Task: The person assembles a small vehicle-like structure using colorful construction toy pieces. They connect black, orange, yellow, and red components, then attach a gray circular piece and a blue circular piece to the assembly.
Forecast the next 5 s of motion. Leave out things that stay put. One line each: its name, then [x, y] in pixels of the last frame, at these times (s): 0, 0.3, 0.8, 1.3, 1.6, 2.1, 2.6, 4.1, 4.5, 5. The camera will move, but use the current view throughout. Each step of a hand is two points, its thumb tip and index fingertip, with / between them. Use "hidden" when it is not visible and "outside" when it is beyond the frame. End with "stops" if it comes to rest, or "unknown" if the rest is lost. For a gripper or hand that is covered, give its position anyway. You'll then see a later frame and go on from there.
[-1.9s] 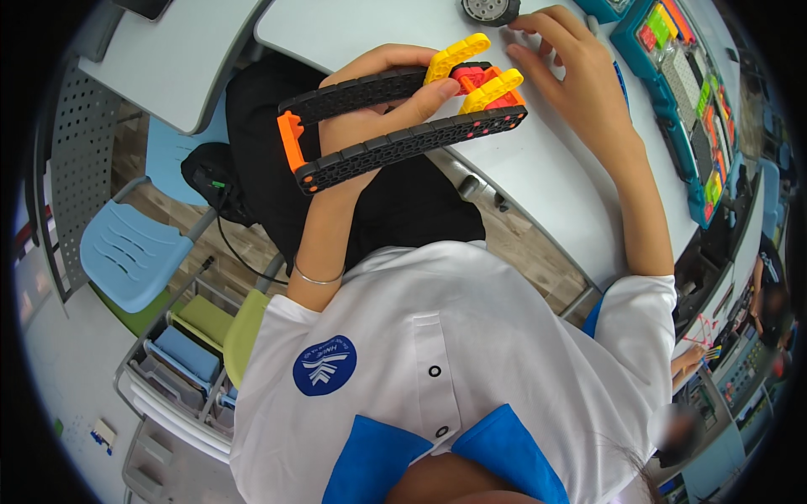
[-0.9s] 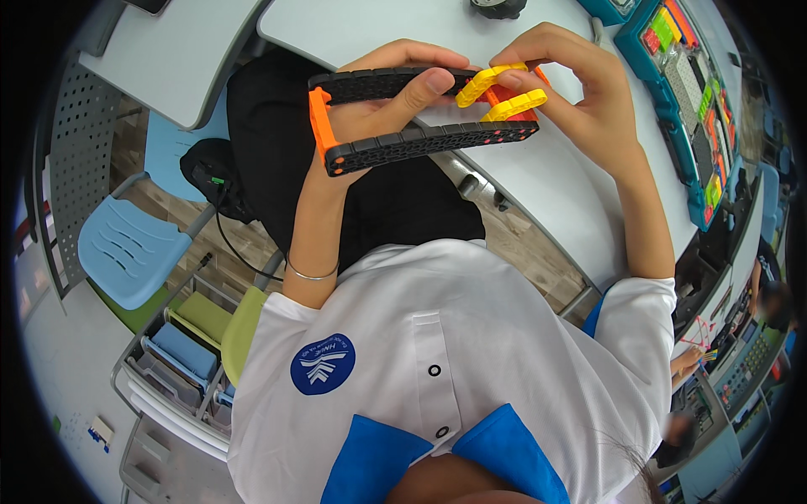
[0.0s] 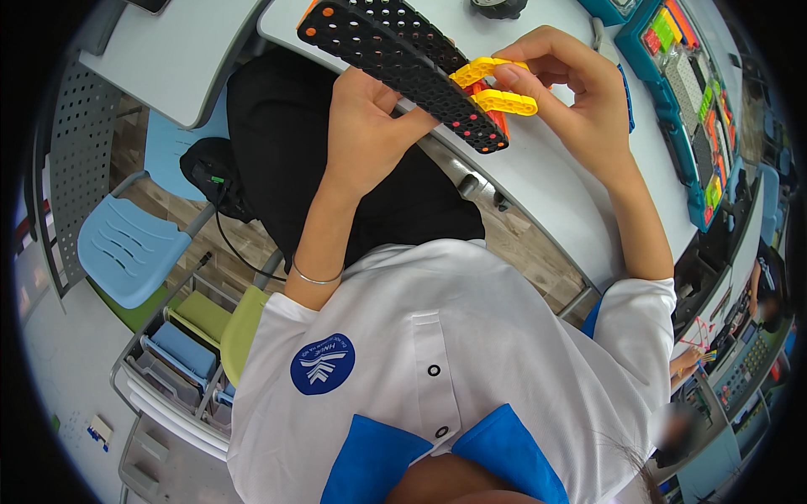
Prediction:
black, orange and yellow toy chassis: [416, 69] [410, 70] [398, 64] [404, 120] [427, 132] [440, 132] [463, 135] [494, 122] [493, 123] [494, 114]
small orange connector pin: hidden hidden [538, 71] [525, 65] [515, 65] [512, 59] hidden [486, 52] [485, 53] [475, 65]
left hand: [448, 97]/[431, 49] [446, 96]/[433, 49] [429, 87]/[412, 50] [436, 72]/[415, 46] [452, 83]/[432, 62] [451, 85]/[468, 62] [466, 99]/[480, 74] [482, 60]/[485, 48] [484, 62]/[487, 47] [447, 82]/[467, 28]
right hand: [505, 76]/[500, 63] [498, 83]/[499, 74] [535, 51]/[526, 46] [533, 71]/[535, 57] [523, 76]/[519, 65] [519, 67]/[517, 54] [520, 61]/[524, 47] [498, 72]/[496, 50] [497, 77]/[489, 44] [498, 70]/[482, 37]

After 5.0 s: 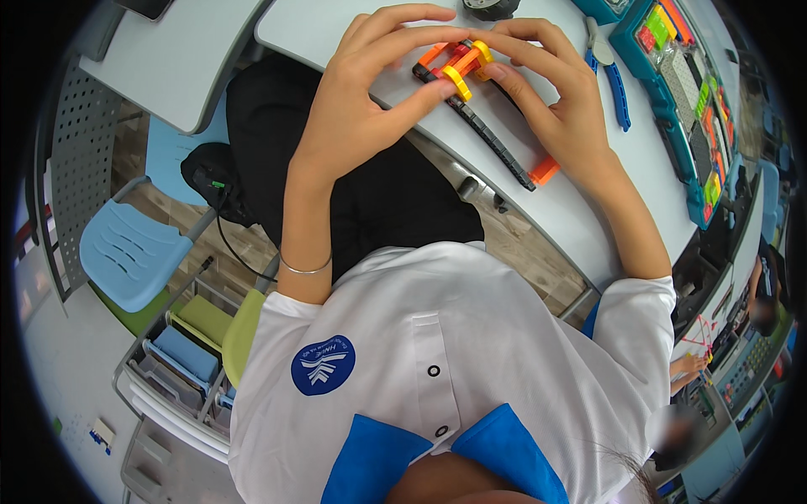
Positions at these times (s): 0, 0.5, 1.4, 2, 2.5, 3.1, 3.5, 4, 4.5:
black, orange and yellow toy chassis: [489, 116] [486, 77] [482, 55] [483, 50] [426, 39] [442, 45] [466, 63] [481, 72] [477, 69]
small orange connector pin: [469, 68] [444, 65] [373, 45] [373, 44] [346, 11] [399, 44] [437, 74] [491, 85] [504, 62]
left hand: [442, 86]/[460, 31] [446, 99]/[444, 40] [418, 98]/[400, 12] [418, 106]/[388, 9] [355, 63]/[333, 22] [378, 79]/[339, 9] [430, 112]/[395, 22] [455, 125]/[427, 28] [453, 123]/[409, 23]
right hand: [492, 73]/[475, 40] [516, 108]/[506, 41] [546, 80]/outside [546, 71]/outside [503, 71]/[513, 18] [509, 80]/[523, 21] [505, 96]/[506, 64] [488, 110]/[484, 85] [487, 110]/[493, 81]

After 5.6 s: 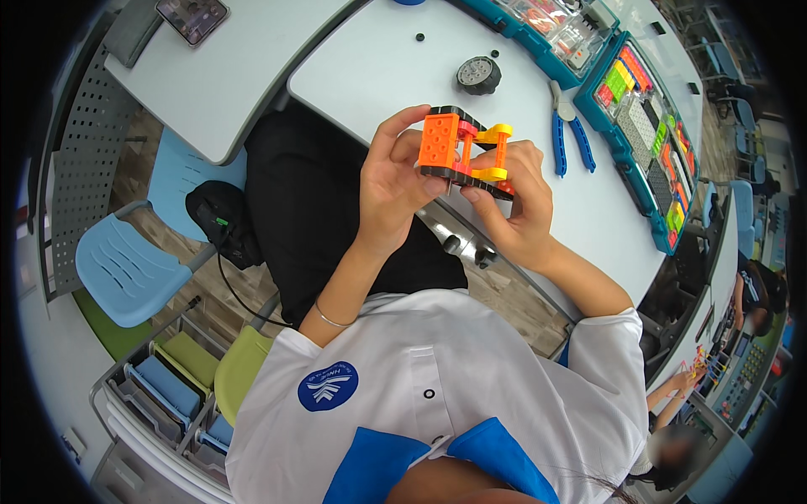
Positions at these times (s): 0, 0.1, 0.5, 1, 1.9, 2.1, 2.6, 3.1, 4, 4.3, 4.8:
black, orange and yellow toy chassis: [467, 154] [464, 155] [446, 176] [442, 184] [439, 134] [440, 135] [441, 122] [442, 124] [442, 128] [451, 118] [430, 102]
gray wheel with black tire and axle: [478, 76] [478, 76] [478, 76] [478, 76] [478, 76] [478, 74] [514, 62] stops
small orange connector pin: [501, 152] [498, 153] [482, 174] [475, 182] [426, 100] [425, 97] [415, 121] [416, 123] [417, 126] [428, 123] [415, 130]
left hand: [436, 177]/[416, 101] [412, 160]/[414, 99] [434, 183]/[431, 140] [442, 179]/[425, 154] [395, 148]/[387, 92] [398, 148]/[388, 95] [403, 160]/[389, 102] unknown
right hand: [463, 192]/[471, 169] [461, 194]/[469, 171] [450, 217]/[459, 193] [447, 225]/[458, 200] [492, 95]/[506, 52] [473, 95]/[486, 50] [509, 73]/[513, 45] [521, 65]/[512, 50] [519, 69]/[510, 55] [521, 64]/[513, 51] [507, 73]/[510, 53]

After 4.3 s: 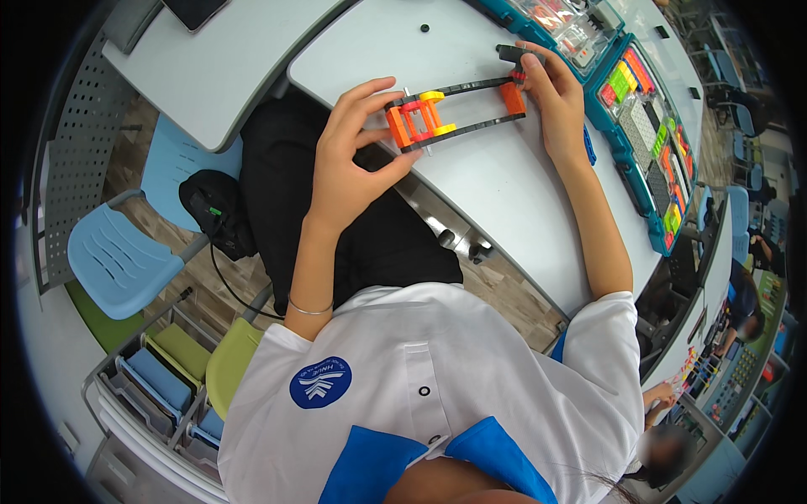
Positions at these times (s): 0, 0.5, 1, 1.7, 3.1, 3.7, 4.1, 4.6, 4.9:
black, orange and yellow toy chassis: [454, 111] [433, 94] [433, 94] [433, 94] [462, 176] [444, 212] [450, 211] [441, 227] [444, 241]
gray wheel with black tire and axle: [518, 57] [519, 59] [508, 69] stops
small orange connector pin: [431, 115] [417, 121] [417, 121] [417, 121] [414, 231] [403, 274] [409, 275] [404, 289] [416, 293]
left hand: [415, 150]/[404, 97] [412, 141]/[366, 120] [406, 162]/[368, 105] outside [482, 145]/[485, 111] [474, 190]/[452, 192] [473, 188]/[454, 184] [468, 218]/[443, 208] [463, 208]/[460, 228]
right hand: [526, 60]/[518, 47] [512, 68]/[516, 48] [494, 80]/[510, 53] [493, 81]/[509, 53] [487, 141]/[483, 119] [469, 182]/[478, 178] [466, 182]/[473, 175] [468, 210]/[467, 194] [472, 249]/[477, 216]

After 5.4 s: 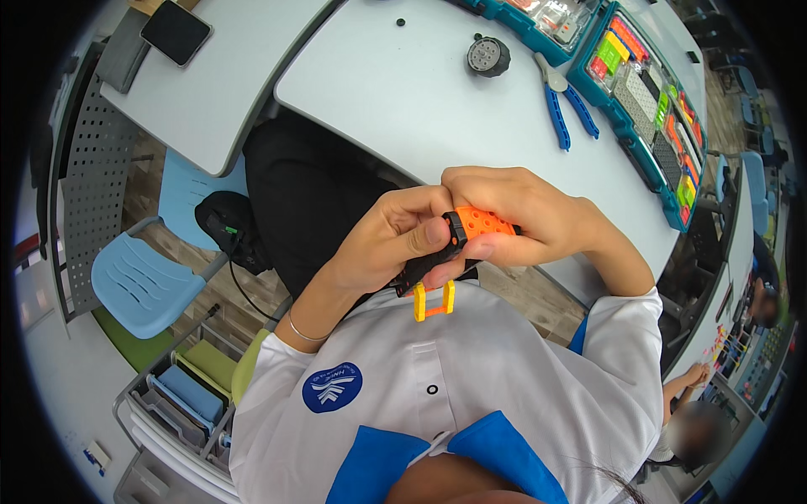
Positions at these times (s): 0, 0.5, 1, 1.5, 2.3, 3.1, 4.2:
black, orange and yellow toy chassis: [448, 256] [446, 256] [437, 221] [436, 174] [439, 169] [446, 165] [444, 171]
gray wheel with black tire and axle: [487, 57] [487, 57] [487, 57] [487, 57] [456, 112] [433, 121] [426, 129]
small orange connector pin: [434, 311] [430, 316] [416, 278] [437, 219] [454, 210] [471, 224] [471, 240]
left hand: [428, 224]/[454, 237] [436, 208]/[449, 238] [433, 189]/[442, 197] [416, 123]/[438, 126] [405, 107]/[433, 113] [434, 128]/[435, 103] [439, 135]/[425, 121]
right hand: [467, 267]/[474, 226] [462, 251]/[470, 225] [448, 191]/[460, 191] [484, 68]/[492, 31] [465, 149]/[441, 79] [451, 160]/[434, 76] [463, 145]/[446, 91]

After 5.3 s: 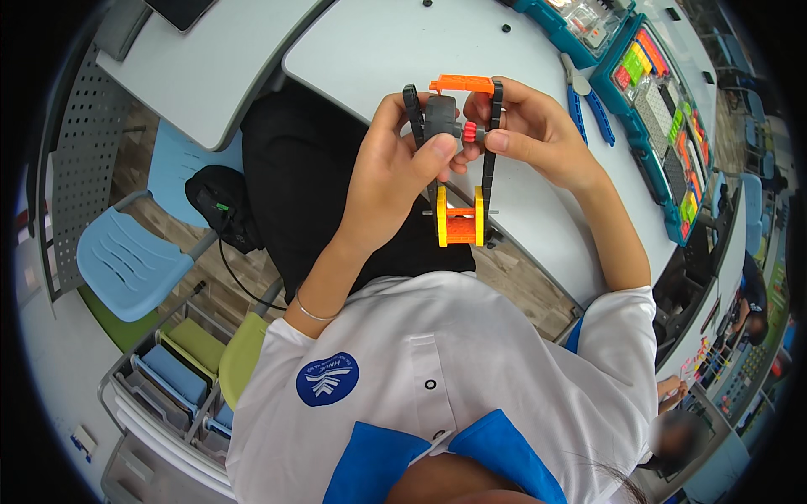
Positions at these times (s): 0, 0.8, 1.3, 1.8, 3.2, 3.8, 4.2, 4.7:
gray wheel with black tire and axle: [441, 122] [460, 124] [463, 125] [464, 129] [459, 139] stops
small orange connector pin: [460, 213] [486, 233] [489, 233] [487, 235] [448, 237] stops
left hand: [451, 135]/[440, 107] [486, 151]/[431, 104] [490, 152]/[432, 105] [483, 153]/[442, 107] [432, 140]/[450, 126] [429, 140]/[442, 115] [428, 139]/[438, 110] [429, 138]/[438, 109]
right hand: [488, 138]/[469, 109] [499, 133]/[468, 88] [502, 132]/[471, 87] [501, 136]/[471, 88] [463, 171]/[453, 106] stops

